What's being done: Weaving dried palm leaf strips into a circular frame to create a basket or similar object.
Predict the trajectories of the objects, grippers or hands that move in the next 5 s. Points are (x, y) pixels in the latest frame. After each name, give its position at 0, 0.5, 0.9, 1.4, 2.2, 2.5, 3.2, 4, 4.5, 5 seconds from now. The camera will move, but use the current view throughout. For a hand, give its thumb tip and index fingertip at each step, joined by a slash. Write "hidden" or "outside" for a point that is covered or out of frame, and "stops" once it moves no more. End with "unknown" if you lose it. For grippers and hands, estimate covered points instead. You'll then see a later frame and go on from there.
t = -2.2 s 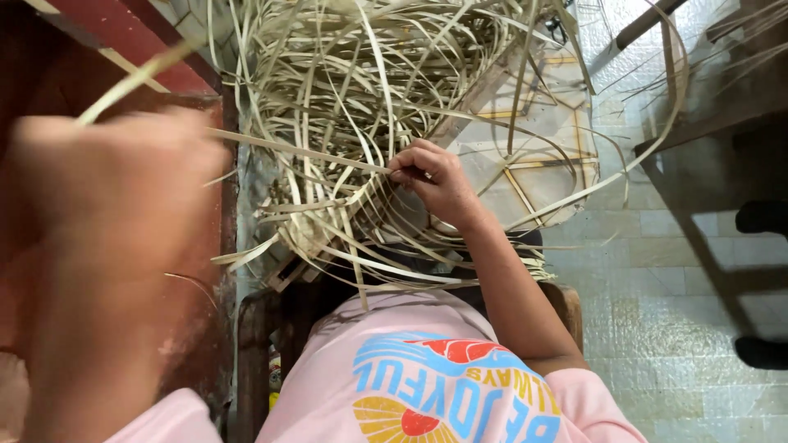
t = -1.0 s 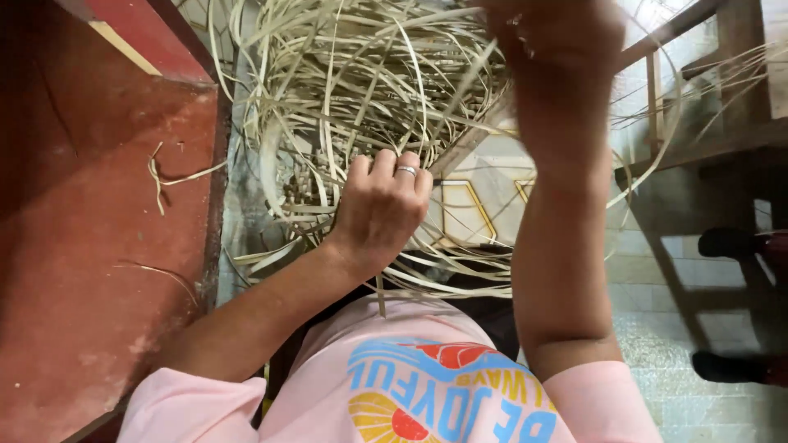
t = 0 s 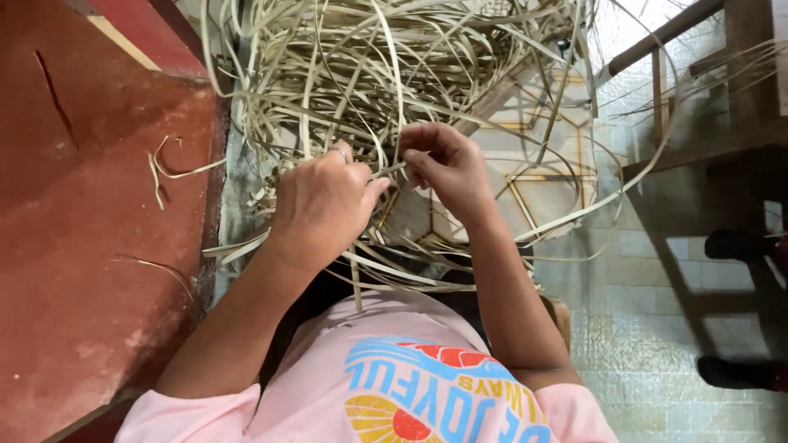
palm leaf weaving with loose strips: (345, 129) (370, 109) (376, 123) (382, 119) (367, 108) (369, 92) (369, 87) (377, 89) (383, 90) (405, 79)
thin dried palm leaf strip: (396, 167) (450, 167) (476, 290) (626, 369) hidden hidden hidden hidden hidden hidden
left hand: (381, 185)/(361, 188) (369, 167)/(364, 173) (382, 170)/(365, 175) (382, 160)/(376, 164) (376, 178)/(375, 183) (389, 163)/(384, 168) (380, 164)/(384, 170) (395, 160)/(387, 171) (391, 154)/(386, 159) (404, 159)/(405, 168)
right hand: (403, 158)/(402, 133) (465, 171)/(474, 168) (533, 299)/(534, 298) (670, 314)/(678, 310) (400, 195)/(405, 206) (421, 208)/(433, 219) (456, 193)/(456, 172) (459, 189)/(469, 179) (399, 204)/(403, 203) (456, 143)/(453, 136)

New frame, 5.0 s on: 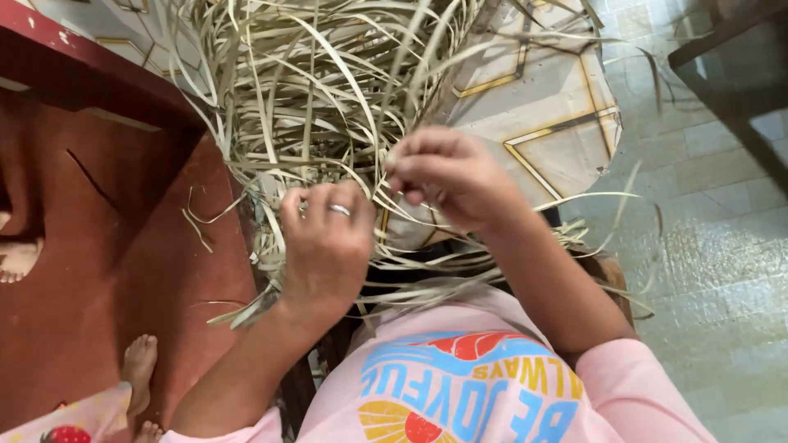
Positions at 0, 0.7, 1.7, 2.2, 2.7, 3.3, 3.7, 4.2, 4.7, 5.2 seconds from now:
small bunch of palm leaf strips: (396, 154) (384, 140) (406, 156) (411, 140) (422, 175) (414, 152) (425, 129) (424, 149) (414, 150) (463, 112)
left hand: (355, 202)/(359, 212) (359, 195)/(360, 194) (355, 190)/(362, 190) (364, 194)/(371, 189) (379, 191)/(373, 192) (364, 179)/(368, 184) (381, 187)/(377, 182) (385, 181)/(373, 186) (381, 178)/(366, 185) (388, 184)/(375, 182)
right hand: (401, 171)/(397, 164) (374, 160)/(378, 159) (385, 195)/(390, 200) (379, 183)/(384, 167) (399, 238)/(400, 217) (393, 194)/(406, 197) (402, 181)/(407, 159) (405, 225)/(413, 207) (400, 199)/(401, 202) (434, 149)/(444, 128)

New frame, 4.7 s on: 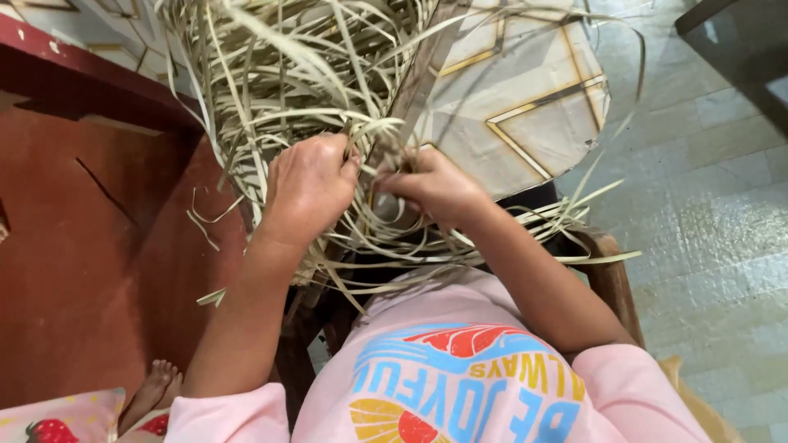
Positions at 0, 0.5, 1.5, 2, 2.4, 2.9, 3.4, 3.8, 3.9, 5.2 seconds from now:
palm leaf weaving with loose strips: (302, 111) (295, 106) (301, 108) (304, 104) (298, 105) (300, 120) (300, 120) (298, 124) (298, 122) (285, 128)
small bunch of palm leaf strips: (388, 133) (425, 88) (476, 135) (442, 124) (579, 60) (503, 144) (494, 126) hidden hidden hidden
left hand: (356, 164)/(342, 171) (362, 169)/(349, 167) (365, 155)/(351, 170) (369, 156)/(354, 167) (369, 154)/(354, 161) (343, 70)/(326, 70) (270, 88)/(245, 112) (370, 149)/(383, 133) (364, 143)/(377, 125) (322, 197)/(322, 196)
right hand: (378, 183)/(379, 187) (399, 128)/(409, 106) (479, 164)/(494, 83) (444, 177)/(420, 151) (574, 63)/(562, 7) (483, 180)/(486, 178) (513, 152)/(510, 140) (554, 12)/outside (544, 24)/outside (350, 187)/(346, 176)

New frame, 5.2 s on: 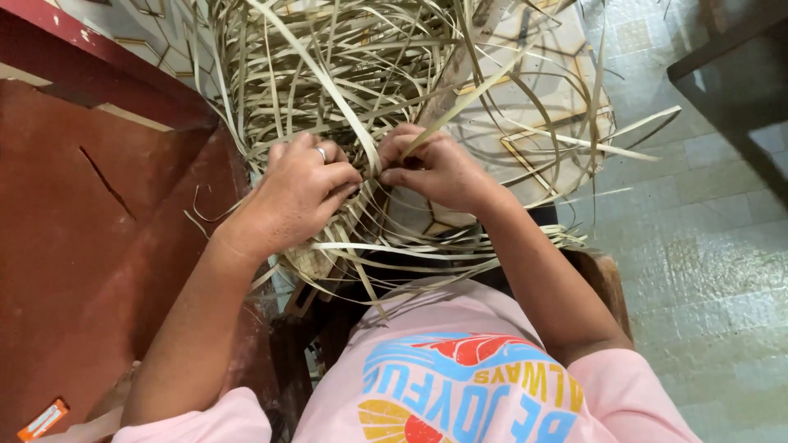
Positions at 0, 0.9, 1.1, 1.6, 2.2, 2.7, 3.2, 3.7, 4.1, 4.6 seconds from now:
palm leaf weaving with loose strips: (330, 117) (342, 120) (343, 110) (344, 109) (350, 109) (369, 100) (341, 117) (345, 111) (354, 116) (335, 125)
long dried palm leaf strip: hidden hidden hidden hidden (408, 134) (594, 179) (134, 188) hidden hidden hidden
left hand: (354, 187)/(352, 187) (324, 195)/(335, 172) (367, 184)/(351, 182) (345, 164)/(340, 155) (381, 174)/(403, 141) (366, 263)/(371, 240) outside/(33, 297) (373, 180)/(382, 182) (279, 149)/(293, 160) (219, 122)/(189, 116)
right hand: (382, 179)/(378, 169) (376, 135)/(387, 146) (408, 122)/(403, 115) (393, 150)/(378, 146) (414, 141)/(418, 144) outside (399, 160)/(392, 144) (397, 164)/(391, 156) (400, 164)/(395, 159) (387, 172)/(394, 162)

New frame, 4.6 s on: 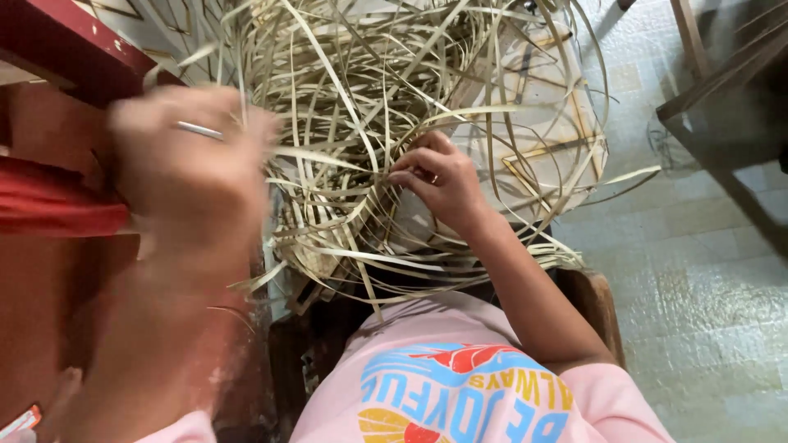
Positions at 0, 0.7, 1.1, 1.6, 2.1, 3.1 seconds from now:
palm leaf weaving with loose strips: (351, 129) (360, 118) (368, 118) (360, 114) (358, 113) (356, 121)
left hand: (252, 117)/(227, 109) (367, 171)/(375, 191) (382, 183)/(369, 186) (366, 181)/(357, 188) (370, 195)/(360, 203) (354, 184)/(355, 192)

